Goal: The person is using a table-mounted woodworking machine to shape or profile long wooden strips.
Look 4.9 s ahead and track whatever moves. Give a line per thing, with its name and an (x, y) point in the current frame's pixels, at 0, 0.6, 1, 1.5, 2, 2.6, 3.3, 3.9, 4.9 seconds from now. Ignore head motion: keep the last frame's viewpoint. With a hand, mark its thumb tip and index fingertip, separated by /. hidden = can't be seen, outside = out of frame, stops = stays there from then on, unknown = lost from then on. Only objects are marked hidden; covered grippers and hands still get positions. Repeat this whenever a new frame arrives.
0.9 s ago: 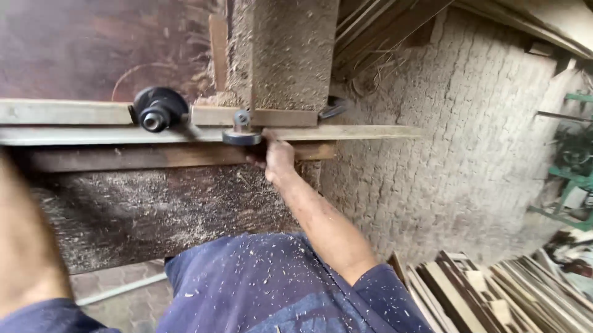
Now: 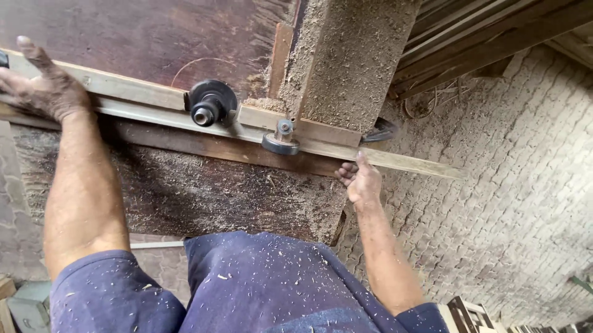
long pale wooden strip: (208, 126) (184, 118) (177, 110) (159, 104) (146, 108) (143, 98) (129, 96) (130, 98) (126, 93)
right hand: (362, 155)/(357, 152) (331, 144)/(329, 152) (315, 133)/(317, 139) (354, 146)/(347, 147) (321, 141)/(317, 142) (297, 130)/(301, 135) (304, 135)/(309, 135) (286, 130)/(281, 127) (290, 127)/(289, 133)

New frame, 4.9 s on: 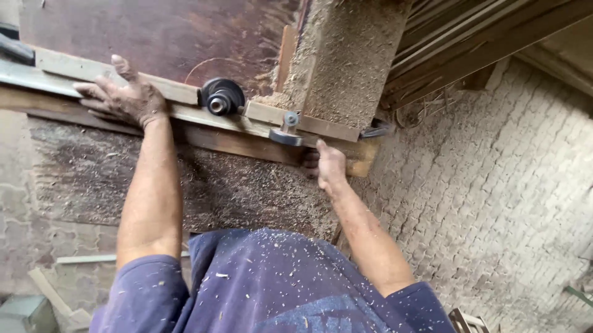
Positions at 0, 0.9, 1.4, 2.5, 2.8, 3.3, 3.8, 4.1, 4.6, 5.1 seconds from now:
long pale wooden strip: (171, 111) (28, 73) (52, 86) (12, 63) (6, 57) outside outside outside outside outside
left hand: (115, 67)/(91, 76) (85, 42)/(67, 61) (134, 67)/(94, 77) outside outside outside outside outside outside outside
right hand: (319, 143)/(316, 149) (252, 157)/(253, 157) (207, 104)/(202, 116) (142, 84)/(139, 91) (124, 78)/(119, 85) (100, 70)/(100, 79) (37, 43)/(38, 57) (88, 62)/(104, 76) (69, 121)/(68, 125) (129, 194)/(140, 195)

